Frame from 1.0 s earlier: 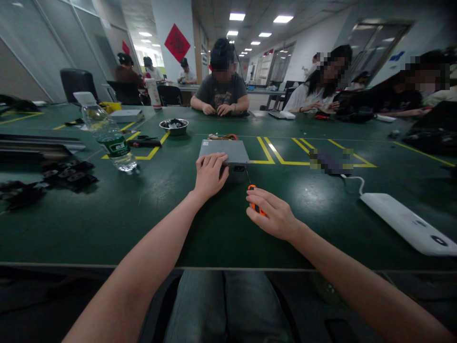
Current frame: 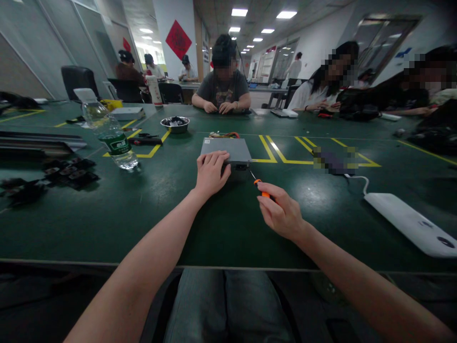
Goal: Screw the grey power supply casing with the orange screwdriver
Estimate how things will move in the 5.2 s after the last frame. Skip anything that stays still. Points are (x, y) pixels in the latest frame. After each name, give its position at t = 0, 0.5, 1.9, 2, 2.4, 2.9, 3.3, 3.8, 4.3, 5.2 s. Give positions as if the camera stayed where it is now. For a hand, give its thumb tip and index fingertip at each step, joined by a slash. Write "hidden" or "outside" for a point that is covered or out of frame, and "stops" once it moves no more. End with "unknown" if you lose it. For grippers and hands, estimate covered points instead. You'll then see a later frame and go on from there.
orange and black screwdriver: (261, 188) (263, 189) (260, 186) (260, 186) (259, 190) (248, 189) (247, 193) (249, 190) (244, 190) (247, 187)
right hand: (261, 202)/(256, 201) (262, 202)/(257, 200) (260, 202)/(256, 203) (261, 202)/(256, 203) (260, 204)/(256, 206) (250, 204)/(245, 204) (243, 207)/(241, 206) (246, 201)/(242, 202) (243, 205)/(236, 205) (247, 202)/(238, 200)

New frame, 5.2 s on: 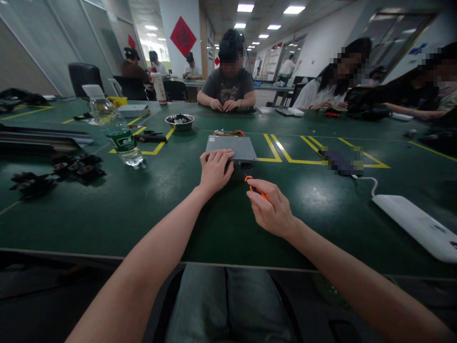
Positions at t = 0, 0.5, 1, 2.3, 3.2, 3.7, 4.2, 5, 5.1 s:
right hand: (253, 200)/(244, 198) (252, 199)/(249, 197) (252, 200)/(248, 201) (253, 198)/(249, 198) (257, 198)/(250, 196) (257, 197)/(250, 194) (254, 198)/(252, 192) (255, 198)/(250, 198) (255, 198)/(250, 198)

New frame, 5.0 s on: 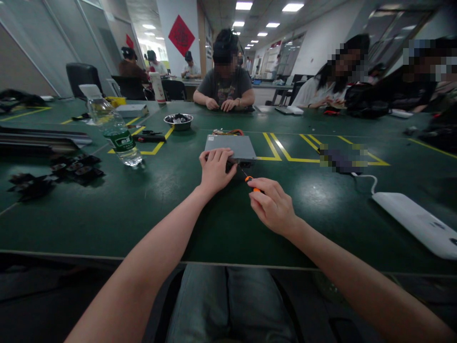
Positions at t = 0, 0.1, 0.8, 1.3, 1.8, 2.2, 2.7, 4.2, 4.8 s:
orange and black screwdriver: (253, 185) (254, 185) (266, 191) (272, 184) (272, 185) (268, 186) (269, 184) (267, 187) (272, 185)
left hand: (235, 165)/(235, 155) (234, 164)/(235, 155) (233, 163)/(235, 156) (233, 163)/(234, 155) (233, 163)/(235, 155) (233, 163)/(235, 155) (223, 153)/(212, 139) (225, 160)/(234, 156) (230, 161)/(236, 158)
right hand: (254, 197)/(249, 197) (254, 197)/(250, 197) (267, 197)/(265, 195) (272, 194)/(269, 190) (270, 193)/(269, 189) (266, 194)/(264, 193) (267, 194)/(266, 187) (261, 198)/(262, 194) (268, 193)/(268, 189)

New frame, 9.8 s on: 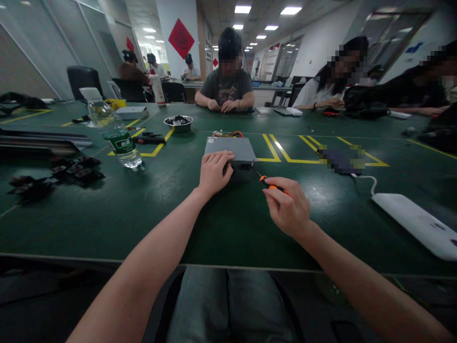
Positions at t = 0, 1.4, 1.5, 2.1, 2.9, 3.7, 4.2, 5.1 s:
orange and black screwdriver: (268, 185) (268, 185) (269, 184) (259, 188) (251, 192) stops
right hand: (267, 193)/(264, 193) (268, 196)/(262, 194) (269, 196)/(265, 193) (260, 200)/(254, 201) (250, 205)/(244, 206) stops

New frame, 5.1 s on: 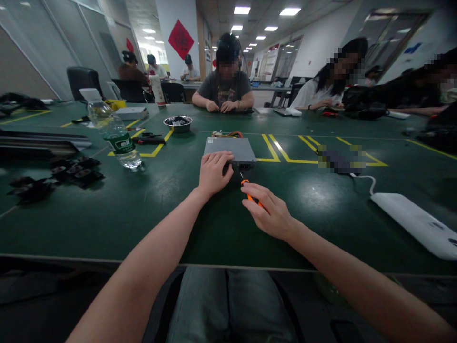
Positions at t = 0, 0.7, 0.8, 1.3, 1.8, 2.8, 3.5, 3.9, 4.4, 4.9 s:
right hand: (249, 206)/(242, 207) (251, 201)/(247, 201) (255, 201)/(248, 200) (254, 200)/(249, 197) (250, 203)/(249, 202) (253, 200)/(248, 198) (252, 202)/(246, 199) (250, 202)/(246, 200) (254, 202)/(247, 199) (251, 203)/(246, 204)

